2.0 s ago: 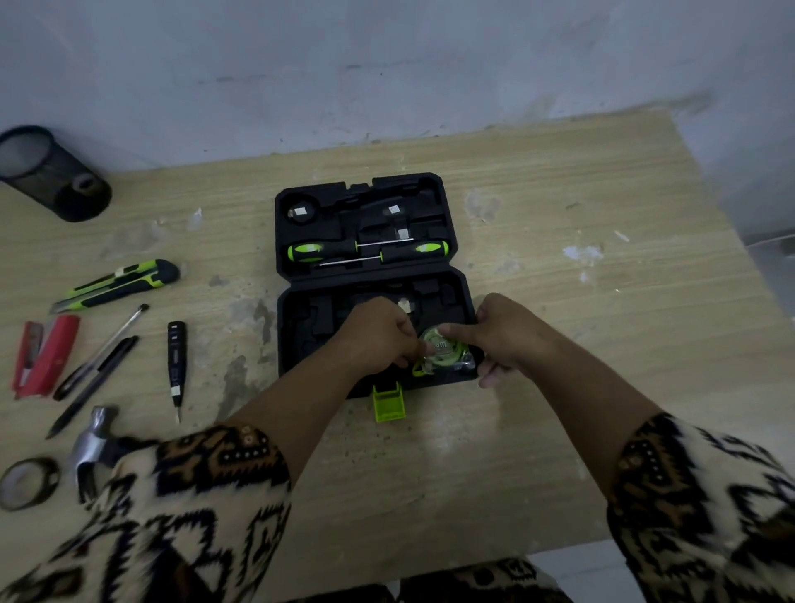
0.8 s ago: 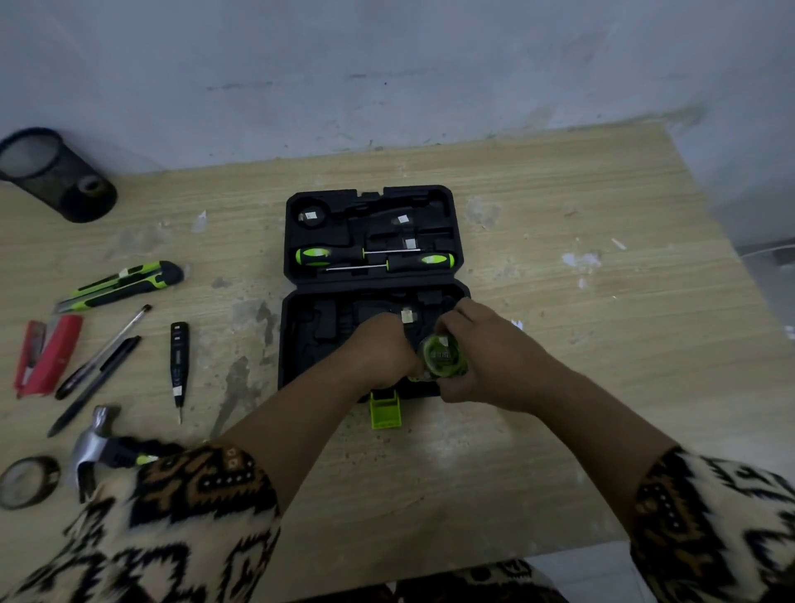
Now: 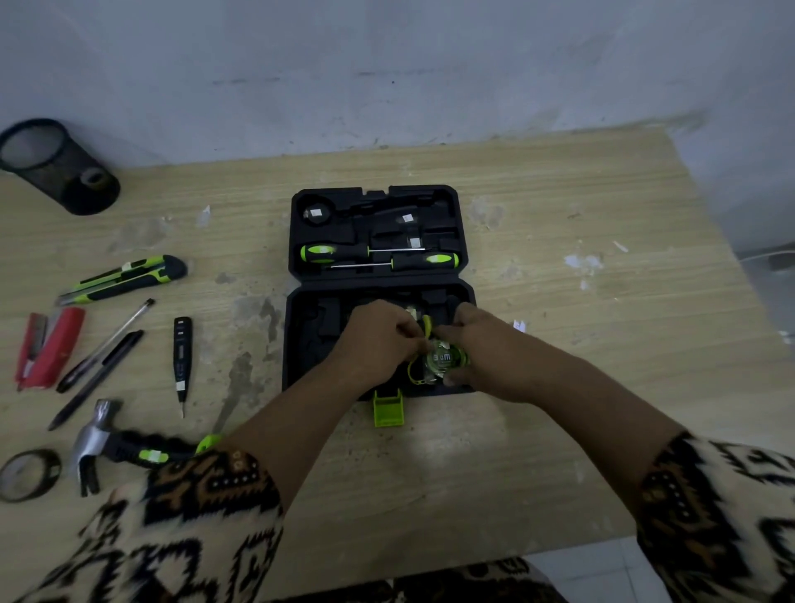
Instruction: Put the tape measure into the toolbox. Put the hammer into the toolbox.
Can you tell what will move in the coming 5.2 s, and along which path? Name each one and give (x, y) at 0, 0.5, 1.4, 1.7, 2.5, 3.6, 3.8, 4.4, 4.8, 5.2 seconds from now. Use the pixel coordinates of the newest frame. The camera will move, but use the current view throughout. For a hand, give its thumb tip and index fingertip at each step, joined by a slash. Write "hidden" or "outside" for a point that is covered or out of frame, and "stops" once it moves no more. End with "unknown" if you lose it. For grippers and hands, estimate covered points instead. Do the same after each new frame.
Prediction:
claw hammer with black and green handle: (132, 449) (132, 449) (132, 449) (132, 449) (132, 449) (132, 449) (114, 457) (123, 425) (215, 336) (281, 308)
left hand: (431, 342)/(422, 344) (435, 349)/(425, 343) (440, 323)/(436, 328) (429, 329)/(439, 331) (427, 334)/(428, 332) (108, 408)/(112, 420) (93, 439)/(96, 443) (91, 408)/(119, 444) (216, 339)/(230, 340) (278, 305)/(289, 311)
right hand: (440, 376)/(432, 332) (445, 348)/(480, 331) (448, 354)/(455, 344) (453, 325)/(436, 311) (464, 324)/(470, 328) (161, 384)/(181, 388) (140, 478)/(156, 438) (160, 463)/(173, 428) (222, 388)/(249, 360) (267, 367)/(303, 333)

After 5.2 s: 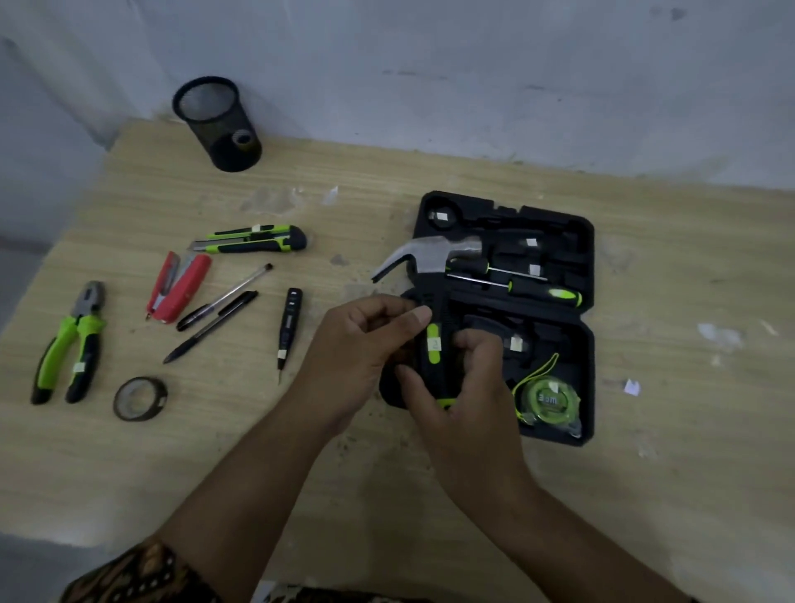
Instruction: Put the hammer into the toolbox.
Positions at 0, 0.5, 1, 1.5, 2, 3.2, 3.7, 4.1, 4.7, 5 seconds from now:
claw hammer with black and green handle: (432, 316) (488, 308) (531, 327) (514, 337) (497, 362) (449, 365) (445, 366) (448, 368) (476, 381) (484, 385)
left hand: (423, 310)/(428, 317) (454, 325)/(464, 318) (403, 339)/(404, 334) (412, 341)/(414, 337) (418, 348)/(418, 346) (418, 320)/(417, 325) (417, 338)/(412, 341) (443, 358)/(435, 338) (486, 383)/(476, 361) (486, 384)/(472, 364)
right hand: (401, 370)/(443, 346) (469, 356)/(469, 330) (522, 379)/(516, 354) (498, 387)/(497, 361) (461, 402)/(480, 400) (466, 400)/(464, 349) (464, 393)/(451, 344) (466, 394)/(469, 356) (496, 402)/(503, 378) (495, 403)/(504, 378)

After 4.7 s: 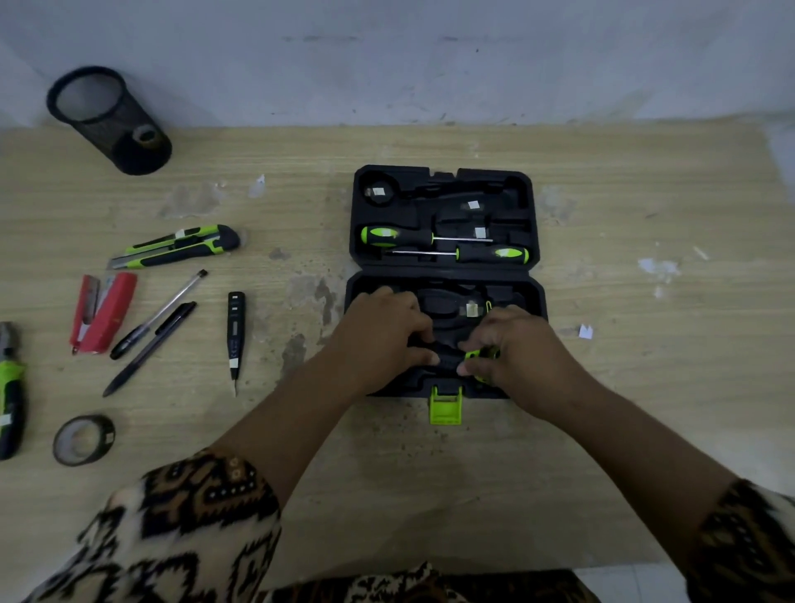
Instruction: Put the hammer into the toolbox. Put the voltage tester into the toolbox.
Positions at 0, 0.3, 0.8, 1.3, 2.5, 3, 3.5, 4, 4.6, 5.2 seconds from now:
claw hammer with black and green handle: (435, 354) (442, 356) (445, 363) (407, 345) (394, 347) (397, 346) (393, 344) (388, 346) (390, 354) (393, 363)
black voltage tester pen: (235, 336) (235, 336) (235, 336) (235, 336) (235, 336) (235, 336) (235, 336) (235, 336) (235, 336) (290, 297)
left hand: (445, 354)/(433, 334) (445, 355)/(430, 338) (445, 364)/(420, 329) (388, 335)/(367, 329) (364, 369)/(333, 348) (366, 363)/(327, 355) (372, 333)/(323, 354) (355, 330)/(322, 361) (217, 320)/(215, 326) (291, 280)/(293, 292)
right hand: (458, 371)/(462, 346) (457, 372)/(462, 346) (456, 362)/(491, 342) (436, 344)/(462, 337) (395, 355)/(431, 344) (376, 336)/(410, 331) (351, 322)/(400, 328) (364, 323)/(393, 338) (319, 315)/(318, 325) (305, 293)/(307, 318)

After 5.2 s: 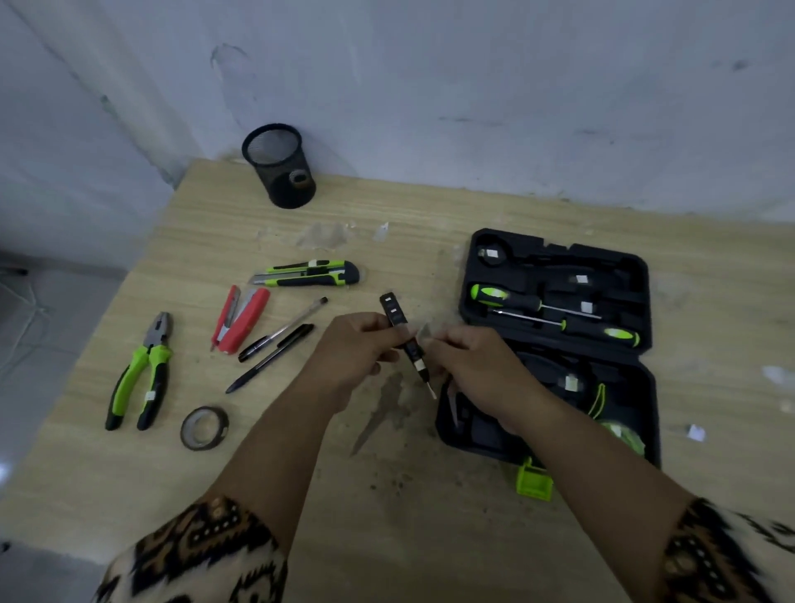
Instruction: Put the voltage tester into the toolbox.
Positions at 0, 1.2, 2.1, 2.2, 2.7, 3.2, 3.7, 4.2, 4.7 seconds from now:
black voltage tester pen: (407, 339) (596, 270) (596, 276) (593, 278) (601, 280) (603, 291) (597, 293) (602, 295) (603, 296)
left hand: (414, 325)/(410, 335) (601, 258)/(594, 261) (599, 268)/(587, 263) (598, 267)/(586, 260) (613, 272)/(614, 274) (558, 287)/(558, 289) (549, 286)/(546, 290) (574, 296)/(533, 287) (573, 296)/(538, 287)
right hand: (426, 339)/(422, 362) (603, 319)/(591, 311) (590, 320)/(585, 330) (600, 312)/(594, 320) (620, 283)/(615, 257) (620, 305)/(621, 290) (619, 302)/(621, 294) (621, 301)/(636, 303) (620, 297)/(655, 304)

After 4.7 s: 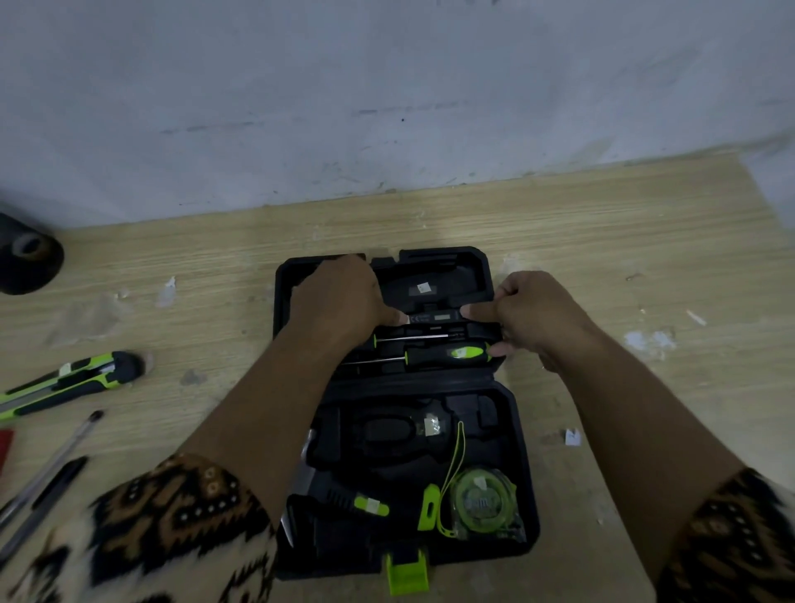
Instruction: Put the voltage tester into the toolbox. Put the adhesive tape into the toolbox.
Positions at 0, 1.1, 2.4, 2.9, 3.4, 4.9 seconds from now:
roll of black adhesive tape: hidden outside outside (223, 412) (276, 337) (293, 279)
left hand: (412, 318)/(373, 315) (35, 512)/(38, 527) (63, 541)/(77, 496) (250, 421)/(255, 421) (278, 355)/(287, 343) (291, 288)/(282, 275)
right hand: (461, 307)/(496, 307) (132, 493)/(152, 478) (75, 520)/(3, 511) (290, 377)/(250, 353) (322, 331)/(306, 303) (315, 296)/(303, 280)

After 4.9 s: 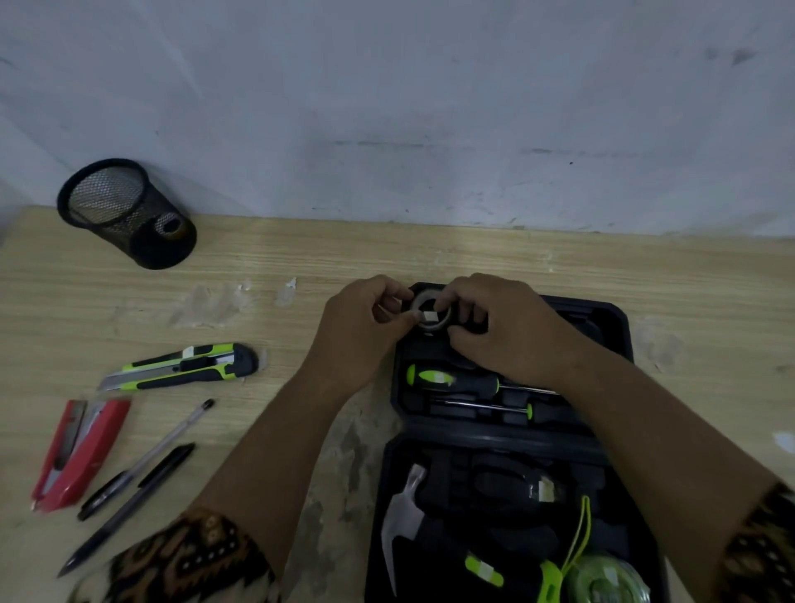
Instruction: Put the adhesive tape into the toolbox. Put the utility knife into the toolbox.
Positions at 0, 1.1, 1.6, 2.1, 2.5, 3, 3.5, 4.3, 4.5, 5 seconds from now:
green and black utility knife: hidden hidden (162, 374) (175, 371) (178, 348) (325, 347) (629, 390) (624, 406) (610, 409) (585, 394)
left hand: (419, 314)/(412, 299) (427, 324)/(422, 294) (288, 377)/(293, 368) (174, 379)/(175, 337) (179, 361)/(177, 326) (324, 374)/(315, 325) (566, 401)/(560, 321) (577, 436)/(555, 375) (535, 430)/(529, 388) (532, 414)/(527, 375)
right hand: (448, 329)/(438, 310) (451, 314)/(441, 290) (335, 367)/(333, 367) (305, 391)/(305, 380) (306, 389)/(301, 377) (409, 303)/(379, 313) (722, 385)/(666, 349) (706, 403)/(654, 376) (703, 412)/(638, 386) (633, 392)/(626, 387)

